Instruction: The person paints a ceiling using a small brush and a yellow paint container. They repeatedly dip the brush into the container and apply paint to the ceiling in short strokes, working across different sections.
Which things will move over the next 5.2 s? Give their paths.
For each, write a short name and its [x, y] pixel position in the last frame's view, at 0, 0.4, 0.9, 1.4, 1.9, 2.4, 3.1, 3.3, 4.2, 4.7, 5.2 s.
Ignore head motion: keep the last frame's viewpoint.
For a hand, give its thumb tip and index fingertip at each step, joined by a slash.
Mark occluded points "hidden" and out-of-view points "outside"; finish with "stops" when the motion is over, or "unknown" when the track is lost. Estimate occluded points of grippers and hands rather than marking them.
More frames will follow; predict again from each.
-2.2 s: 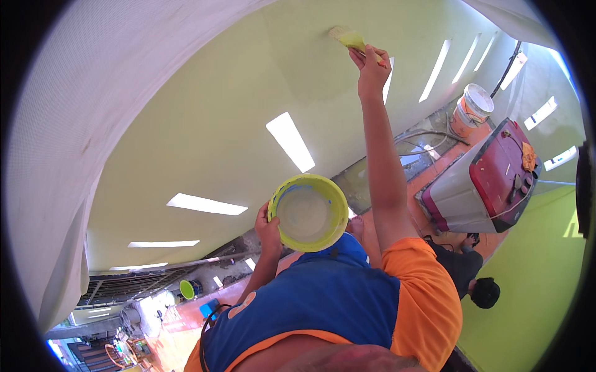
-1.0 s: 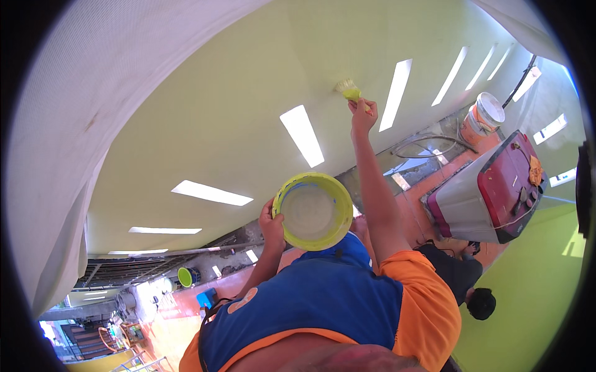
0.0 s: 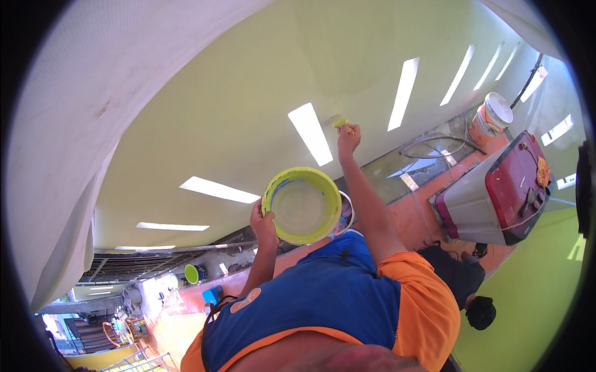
yellow paint bucket: [302, 206] [305, 205] [307, 204] [307, 203] [310, 200] [320, 189] [354, 169] [357, 172] [364, 164] [368, 162] [364, 165]
yellow paintbrush with red handle tip: [342, 124] [325, 52] [337, 108] [322, 64] [308, 21] [376, 107] [405, 25] [402, 70] outside outside outside
left hand: [272, 214]/[265, 197] [277, 213]/[269, 197] [277, 213]/[269, 196] [278, 212]/[271, 195] [281, 207]/[274, 190] [290, 195]/[284, 177] [324, 181]/[312, 165] [329, 185]/[315, 171] [336, 177]/[322, 164] [340, 177]/[325, 162] [338, 182]/[323, 168]
right hand: [345, 124]/[345, 125] [338, 63]/[338, 64] [340, 109]/[342, 109] [329, 71]/[332, 72] [321, 30]/[323, 33] [381, 108]/[383, 110] [413, 30]/[416, 32] [408, 70]/[411, 73] outside outside [421, 9]/[422, 12]

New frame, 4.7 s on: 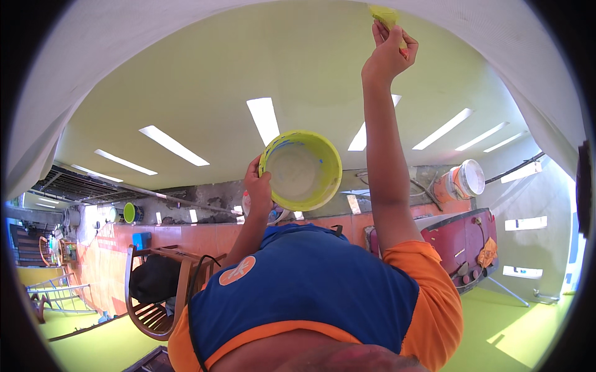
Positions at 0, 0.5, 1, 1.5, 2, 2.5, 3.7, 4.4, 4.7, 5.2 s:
yellow paint bucket: [301, 170] [296, 171] [298, 175] [300, 177] [301, 179] [296, 178] [277, 182] [229, 197] [224, 195] [228, 192]
yellow paintbrush with red handle tip: [387, 20] [412, 39] [376, 101] [392, 75] [415, 34] [370, 77] [330, 119] [312, 127] [295, 37] [301, 141]
left hand: [270, 173]/[263, 155] [266, 177]/[259, 159] [266, 181]/[258, 161] [269, 181]/[262, 161] [269, 182]/[264, 162] [265, 182]/[259, 163] [246, 185]/[242, 167] [202, 199]/[199, 181] [197, 195]/[195, 178] [201, 189]/[200, 172]
right hand: [395, 30]/[396, 32] [416, 50]/[416, 54] [381, 105]/[382, 106] [396, 84]/[398, 85] [420, 43]/[423, 46] [376, 82]/[378, 85] [335, 116]/[337, 118] [317, 122]/[319, 124] [300, 47]/[304, 49] [306, 144]/[308, 146]

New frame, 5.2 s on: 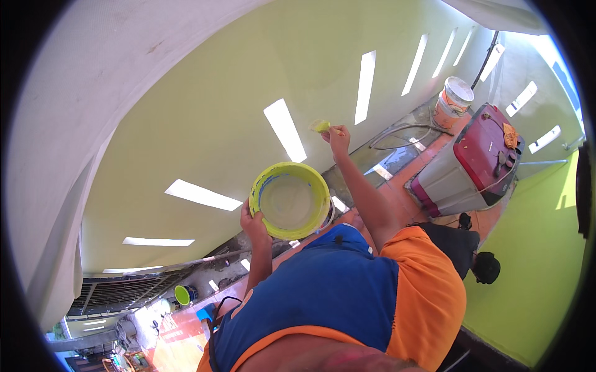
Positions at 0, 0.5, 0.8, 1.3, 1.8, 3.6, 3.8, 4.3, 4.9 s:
yellow paint bucket: [290, 201] [324, 185] [354, 171] [414, 151] [436, 148] [420, 147] [426, 131] [422, 122] [406, 108]
yellow paintbrush with red handle tip: [323, 127] [406, 162] [432, 141] [426, 136] [425, 151] [429, 138] [436, 125] [428, 115] [416, 106]
left hand: [262, 212]/[252, 198] [294, 188]/[289, 171] [325, 169]/[320, 151] [388, 145]/[385, 125] [414, 141]/[409, 122] [398, 151]/[388, 133] [405, 135]/[395, 118] [402, 128]/[391, 113] [385, 111]/[376, 97]
right hand: [329, 127]/[332, 128] [414, 168]/[415, 167] [445, 148]/[444, 146] [432, 139]/[432, 134] [427, 156]/[423, 151] [432, 142]/[431, 140] [440, 128]/[438, 124] [431, 117]/[430, 115] [419, 106]/[419, 104]

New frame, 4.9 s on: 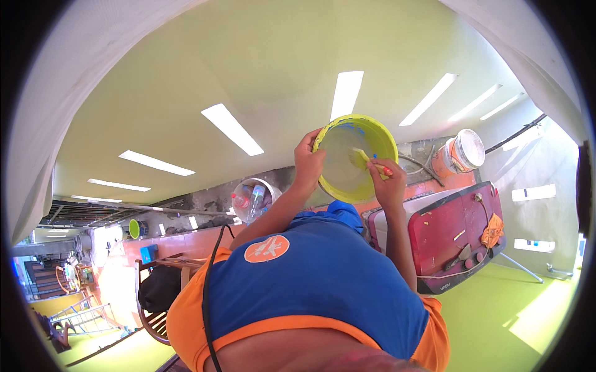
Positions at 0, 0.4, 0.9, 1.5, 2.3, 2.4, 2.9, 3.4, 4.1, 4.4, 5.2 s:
yellow paint bucket: [355, 159] [333, 153] [317, 153] [311, 154] [316, 155] [316, 155] [315, 152] [314, 151] [313, 152] [314, 152] [305, 157]
yellow paintbrush with red handle tip: [367, 162] [382, 116] [375, 14] [364, 32] [366, 5] [354, 28] [382, 11] [347, 9] [365, 47] [365, 10] [342, 47]
left hand: [324, 153]/[323, 131] [302, 150]/[300, 129] [285, 155]/[280, 135] [280, 155]/[275, 136] [285, 154]/[281, 135] [285, 155]/[281, 135] [284, 153]/[280, 133] [283, 152]/[278, 133] [283, 153]/[279, 133] [283, 153]/[279, 134] [274, 160]/[269, 142]
right hand: [371, 165]/[374, 162] [399, 129]/[397, 128] [389, 28]/[388, 27] [374, 39]/[375, 41] [372, 11]/[375, 12] [362, 36]/[365, 38] outside [354, 13]/[359, 17] [374, 47]/[377, 51] [372, 17]/[376, 19] [347, 54]/[349, 57]

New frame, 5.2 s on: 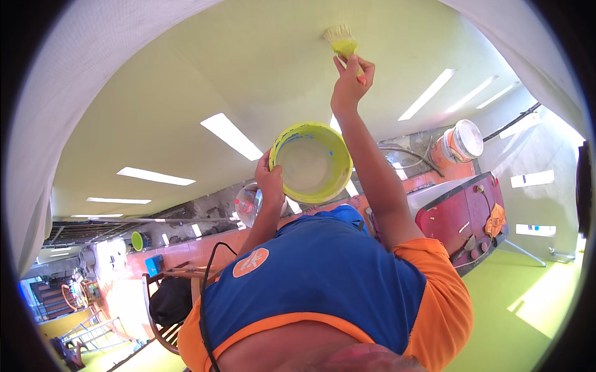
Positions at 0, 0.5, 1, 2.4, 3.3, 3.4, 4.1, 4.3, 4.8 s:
yellow paintbrush with red handle tip: [346, 49] [355, 13] [333, 100] [361, 83] [360, 75] [368, 33] [358, 50] [406, 23] [342, 81]
right hand: [353, 57]/[354, 60] [362, 16]/[363, 20] [338, 99]/[339, 102] [368, 83]/[369, 85] [366, 70]/[369, 74] [378, 35]/[382, 39] [365, 52]/[368, 56] outside [346, 81]/[348, 85]

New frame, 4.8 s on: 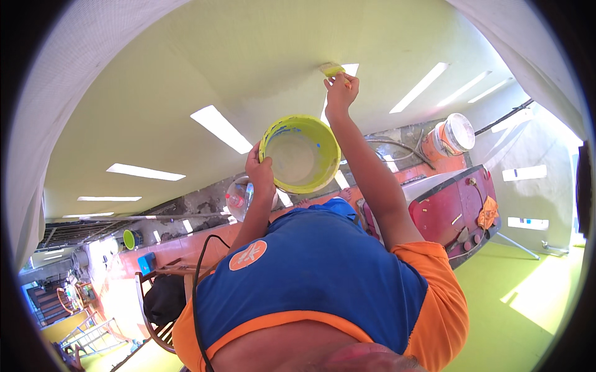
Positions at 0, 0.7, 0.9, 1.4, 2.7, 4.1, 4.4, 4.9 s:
yellow paint bucket: [300, 154] [282, 157] [281, 159] [290, 159] [294, 157] [299, 155] [297, 156] [294, 157]
yellow paintbrush with red handle tip: [335, 73] [326, 78] [326, 91] [343, 75] [379, 29] [381, 18] [373, 11] [351, 37]
left hand: [270, 160]/[262, 142] [253, 166]/[244, 150] [252, 169]/[242, 152] [262, 166]/[253, 150] [266, 164]/[258, 146] [270, 162]/[263, 143] [268, 162]/[260, 145] [265, 164]/[257, 147]
right hand: [339, 73]/[341, 77] [332, 85]/[334, 86] [331, 90]/[333, 94] [349, 81]/[350, 83] [391, 38]/[391, 40] [391, 21]/[393, 24] [383, 21]/[384, 24] [361, 41]/[362, 45]

